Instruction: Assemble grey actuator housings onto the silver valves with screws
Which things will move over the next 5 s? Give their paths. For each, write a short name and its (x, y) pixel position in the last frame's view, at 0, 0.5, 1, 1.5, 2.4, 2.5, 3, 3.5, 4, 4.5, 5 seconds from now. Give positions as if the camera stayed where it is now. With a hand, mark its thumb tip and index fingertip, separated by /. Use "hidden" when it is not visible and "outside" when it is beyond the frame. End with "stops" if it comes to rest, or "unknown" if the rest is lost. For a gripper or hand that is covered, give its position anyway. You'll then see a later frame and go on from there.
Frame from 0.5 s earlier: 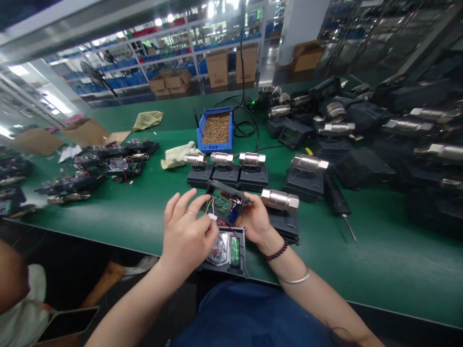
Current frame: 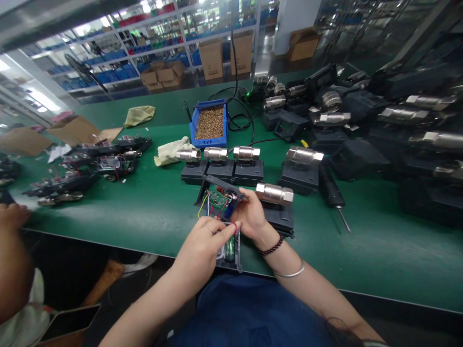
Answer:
grey actuator cover with circuit board and display: (221, 197) (221, 197) (229, 199) (222, 223) (224, 252) (222, 256) (223, 258) (223, 254) (219, 264) (222, 245) (224, 249)
silver valve with grey housing base: (226, 251) (226, 251) (221, 250) (226, 259) (194, 256) (190, 257) hidden hidden hidden (205, 217) (220, 229)
left hand: (220, 232)/(239, 225) (230, 245)/(237, 242) (230, 233)/(211, 211) (225, 240)/(228, 229) (223, 271)/(208, 228) (221, 284)/(208, 223) (218, 288)/(210, 227) (223, 284)/(211, 224) (203, 258)/(210, 229) (206, 251)/(207, 218) (216, 250)/(222, 240)
right hand: (237, 189)/(227, 193) (237, 190)/(228, 193) (246, 200)/(232, 193) (234, 237)/(221, 216) (242, 278)/(208, 242) (240, 280)/(206, 245) (238, 279)/(205, 247) (239, 272)/(204, 244) (240, 287)/(202, 259) (237, 249)/(213, 225) (248, 255)/(230, 246)

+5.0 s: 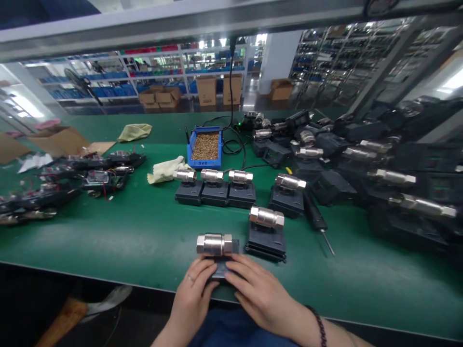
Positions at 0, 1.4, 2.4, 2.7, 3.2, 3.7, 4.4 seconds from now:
grey actuator cover with circuit board and display: (219, 277) (216, 242) (213, 236) (213, 237) (212, 234) (212, 235) (208, 236)
silver valve with grey housing base: (218, 254) (210, 221) (207, 215) (209, 215) (209, 213) (209, 214) (212, 212)
silver valve with grey actuator housing: (266, 231) (246, 221) (244, 217) (244, 218) (245, 217) (247, 220) (247, 221)
left hand: (210, 277)/(218, 266) (207, 242)/(209, 231) (232, 236)/(226, 223) (233, 236)/(227, 223) (233, 235)/(227, 224) (234, 234)/(227, 224) (237, 238)/(234, 236)
right hand: (244, 283)/(226, 272) (249, 240)/(245, 228) (236, 218)/(233, 203) (236, 218)/(235, 203) (238, 218)/(235, 203) (240, 219)/(240, 204) (237, 222)/(237, 204)

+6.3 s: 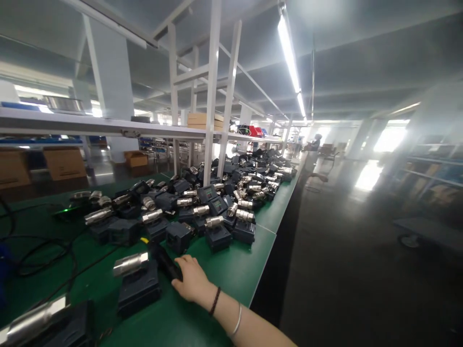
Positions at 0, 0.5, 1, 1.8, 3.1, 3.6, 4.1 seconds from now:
black electric screwdriver: (166, 264) (169, 262) (174, 260) (144, 283) hidden hidden hidden

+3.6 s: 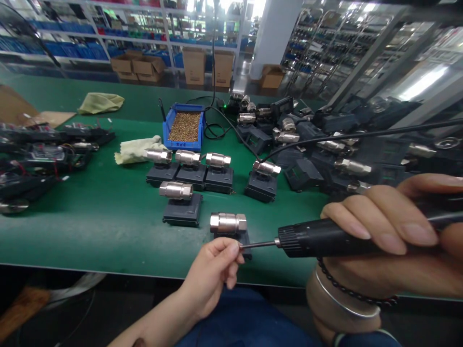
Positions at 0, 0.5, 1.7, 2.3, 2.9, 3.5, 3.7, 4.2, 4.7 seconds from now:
black electric screwdriver: hidden hidden hidden (311, 205) (287, 212) (331, 184) (284, 204) (266, 210) (266, 210)
left hand: (242, 244)/(240, 253) (239, 258)/(240, 257) (228, 239)/(220, 223) (228, 261)/(214, 227) (227, 257)/(217, 232) (220, 258)/(211, 227) (221, 258)/(209, 228) (224, 257)/(209, 225) (230, 257)/(211, 225)

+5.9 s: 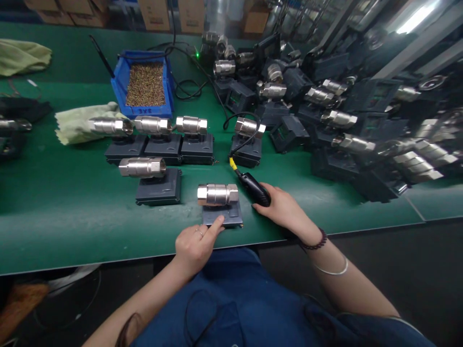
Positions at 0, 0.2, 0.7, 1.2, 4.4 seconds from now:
silver valve with grey actuator housing: (220, 203) (221, 204) (223, 204) (225, 204) (237, 208)
black electric screwdriver: (259, 193) (308, 186) (318, 201) (275, 198) (201, 120)
left hand: (219, 227)/(224, 219) (219, 227)/(224, 218) (219, 229)/(224, 218) (220, 229)/(223, 220) (227, 218)/(205, 186)
right hand: (255, 205)/(256, 188) (289, 195)/(276, 172) unknown

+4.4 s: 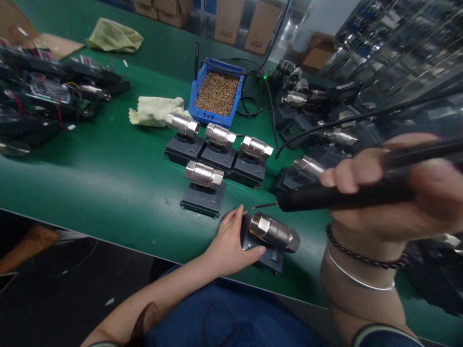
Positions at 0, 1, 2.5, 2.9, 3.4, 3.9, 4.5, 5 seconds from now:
silver valve with grey actuator housing: (270, 242) (269, 241) (274, 235) (274, 235) (247, 228) (246, 229) (274, 235) (274, 235)
black electric screwdriver: (369, 183) (333, 154) hidden hidden (442, 212) (454, 217) hidden hidden
left hand: (258, 250)/(243, 205) (257, 250)/(243, 205) (297, 256)/(288, 252) (255, 244)/(249, 238) (235, 244)/(240, 217) (233, 248)/(238, 215) (284, 272)/(281, 262) (298, 274)/(289, 272)
right hand: (390, 163)/(371, 149) (322, 169)/(300, 141) unknown

